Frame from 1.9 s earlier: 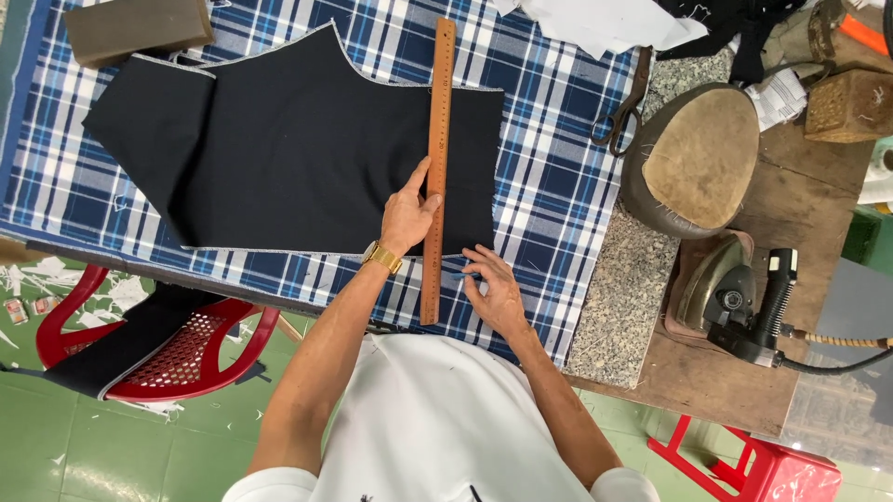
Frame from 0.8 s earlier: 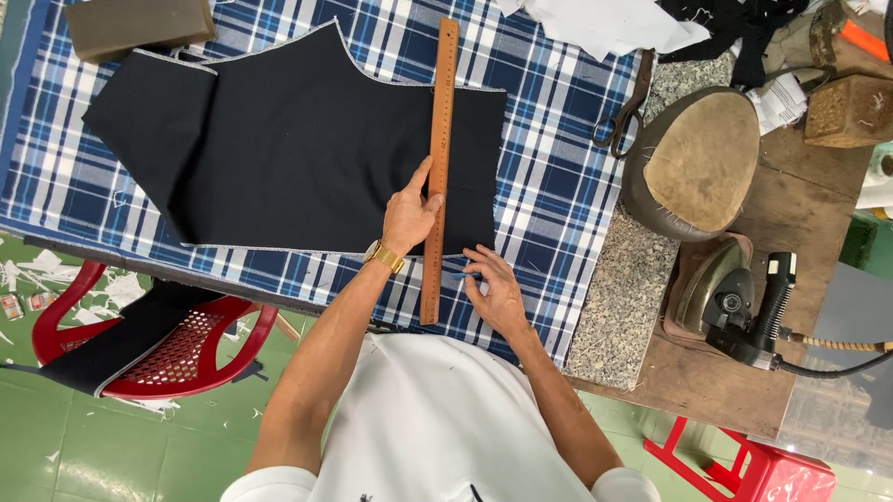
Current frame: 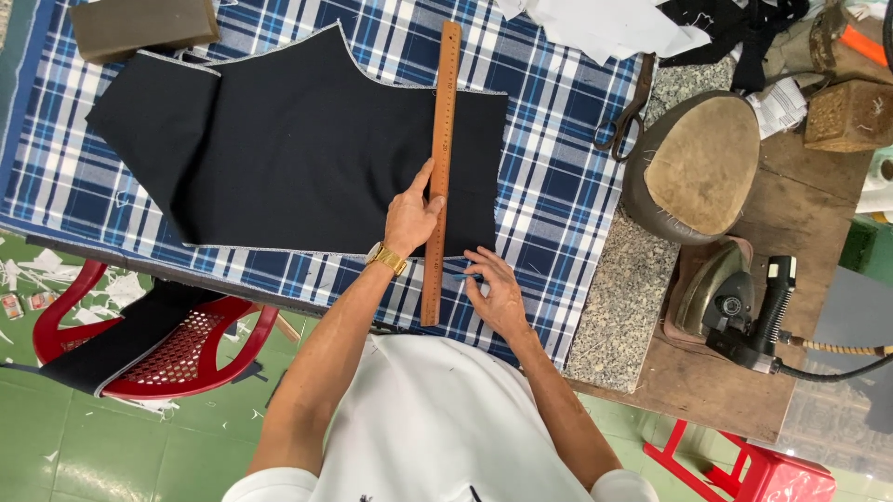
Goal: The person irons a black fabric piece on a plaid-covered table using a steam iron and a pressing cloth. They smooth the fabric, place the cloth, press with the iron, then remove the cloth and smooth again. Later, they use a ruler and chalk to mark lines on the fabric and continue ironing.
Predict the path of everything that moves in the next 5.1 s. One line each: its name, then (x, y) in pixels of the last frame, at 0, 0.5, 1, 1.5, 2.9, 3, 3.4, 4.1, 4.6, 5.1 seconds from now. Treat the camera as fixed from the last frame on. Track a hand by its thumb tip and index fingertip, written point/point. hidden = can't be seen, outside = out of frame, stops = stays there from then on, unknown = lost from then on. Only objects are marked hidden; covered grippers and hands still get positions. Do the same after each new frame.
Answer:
wooden ruler: (441, 173) (440, 173) (439, 172) (437, 171) (351, 181) (312, 192) (228, 193) (192, 186) (118, 134) (302, 278)
blue tailor's chalk: (472, 276) (469, 257) (468, 146) (459, 122) (508, 271) (503, 274) (470, 280) (460, 266) (461, 243) (462, 217)
black fabric piece with white stitched edges: (314, 153) (314, 153) (314, 153) (314, 153) (314, 153) (314, 153) (314, 153) (307, 152) (283, 156) (299, 175)
left hand: (443, 200)/(435, 159) (442, 201)/(434, 159) (441, 200)/(433, 158) (439, 199)/(432, 158) (345, 209)/(338, 196) (308, 219)/(302, 210) (220, 229)/(215, 224) (181, 203)/(176, 195) (97, 156)/(101, 147) (294, 289)/(286, 271)
right hand: (469, 278)/(465, 275) (476, 259)/(471, 254) (474, 147)/(473, 138) (465, 125)/(466, 113) (516, 277)/(515, 267) (509, 278)/(505, 269) (468, 282)/(461, 279) (464, 271)/(459, 264) (408, 325)/(404, 317) (462, 218)/(454, 214)

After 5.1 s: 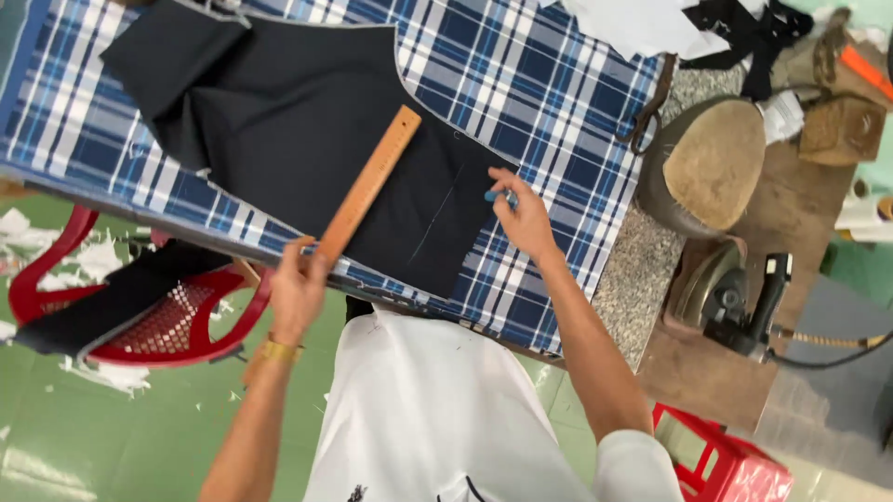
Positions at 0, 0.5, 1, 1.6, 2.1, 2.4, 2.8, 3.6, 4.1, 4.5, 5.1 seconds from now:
wooden ruler: (329, 248) (345, 297) (365, 304) stops
blue tailor's chalk: (498, 197) (501, 196) (465, 271) (473, 240) (460, 234) stops
left hand: (321, 258)/(313, 240) (343, 308)/(336, 287) (364, 319)/(356, 295) (374, 314)/(368, 290) stops
right hand: (498, 197)/(490, 193) (506, 196)/(500, 193) (468, 269)/(463, 268) (475, 241)/(470, 239) (465, 233)/(460, 232) stops

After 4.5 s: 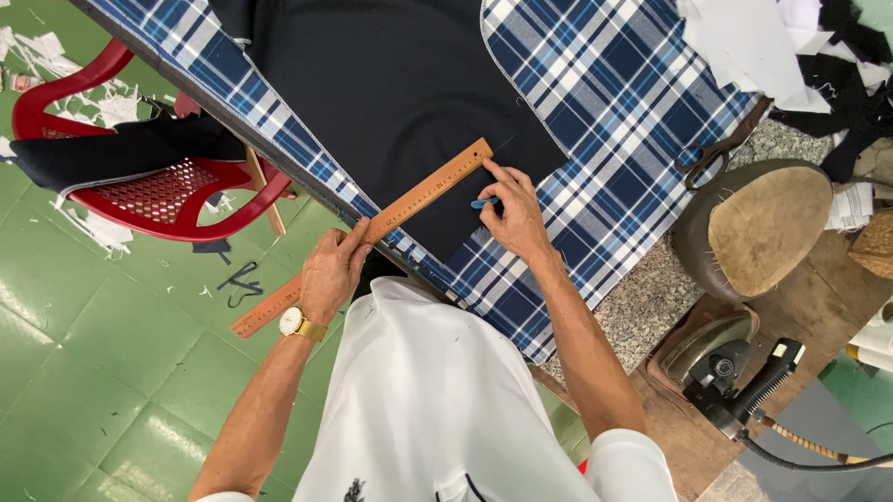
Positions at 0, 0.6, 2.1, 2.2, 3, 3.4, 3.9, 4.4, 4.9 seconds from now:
blue tailor's chalk: (481, 204) (482, 204) (482, 203) (482, 203) (481, 203) (481, 203) (479, 202) (481, 203) (493, 181)
right hand: (488, 206)/(482, 202) (487, 205)/(481, 200) (487, 204)/(481, 200) (487, 205)/(481, 200) (487, 204)/(481, 200) (487, 205)/(481, 201) (485, 204)/(479, 200) (487, 204)/(479, 200) (499, 182)/(492, 178)

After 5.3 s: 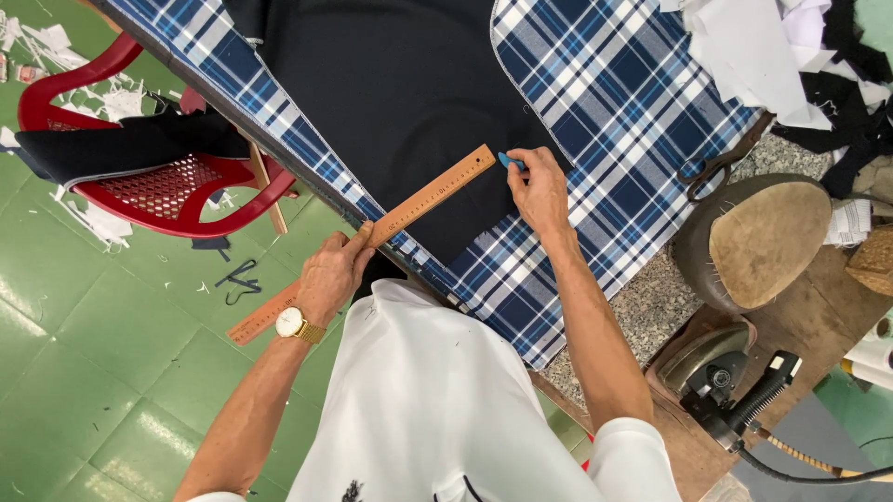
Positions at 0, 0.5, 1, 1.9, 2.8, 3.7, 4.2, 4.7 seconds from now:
wooden ruler: (366, 243) (363, 244) (365, 248) (364, 247) (364, 247) (310, 138) (389, 179) (390, 178)
blue tailor's chalk: (508, 160) (503, 160) (500, 159) (447, 210) (440, 215) (499, 203) (483, 214) (464, 214)
left hand: (370, 253)/(371, 227) (371, 253)/(371, 227) (375, 256)/(374, 230) (373, 255)/(373, 230) (373, 256)/(373, 230) (362, 174)/(357, 165) (413, 204)/(409, 207) (414, 202)/(411, 207)
right hand: (512, 165)/(509, 153) (506, 163)/(503, 154) (504, 164)/(501, 160) (447, 216)/(442, 204) (443, 219)/(439, 213) (504, 206)/(503, 192) (485, 218)/(484, 208) (467, 219)/(465, 208)

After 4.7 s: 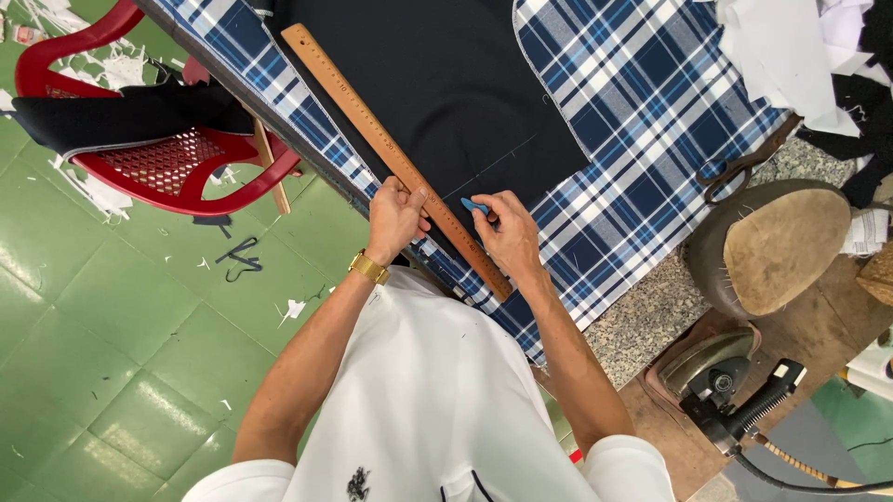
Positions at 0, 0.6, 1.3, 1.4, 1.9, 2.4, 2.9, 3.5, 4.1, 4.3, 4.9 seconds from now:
wooden ruler: (398, 165) (399, 164) (400, 163) (399, 162) (400, 162) (470, 120) (474, 114) (475, 113) (435, 147) (410, 118) outside
blue tailor's chalk: (473, 206) (452, 198) (452, 197) (449, 196) (470, 209) (552, 160) (538, 155) (521, 149) (624, 215) (630, 169) (634, 67)
left hand: (422, 191)/(418, 196) (422, 190)/(419, 195) (423, 190)/(419, 195) (423, 191)/(419, 195) (424, 190)/(419, 195) (496, 148)/(490, 154) (501, 143)/(495, 148) (502, 144)/(495, 152) (456, 178)/(450, 181) (424, 137)/(422, 142) outside
right hand: (476, 211)/(474, 200) (454, 201)/(451, 190) (455, 200)/(452, 188) (451, 200)/(448, 186) (467, 213)/(464, 205) (557, 165)/(559, 150) (541, 162)/(541, 149) (521, 154)/(517, 146) (630, 223)/(635, 212) (637, 178)/(642, 169) (645, 78)/(648, 71)

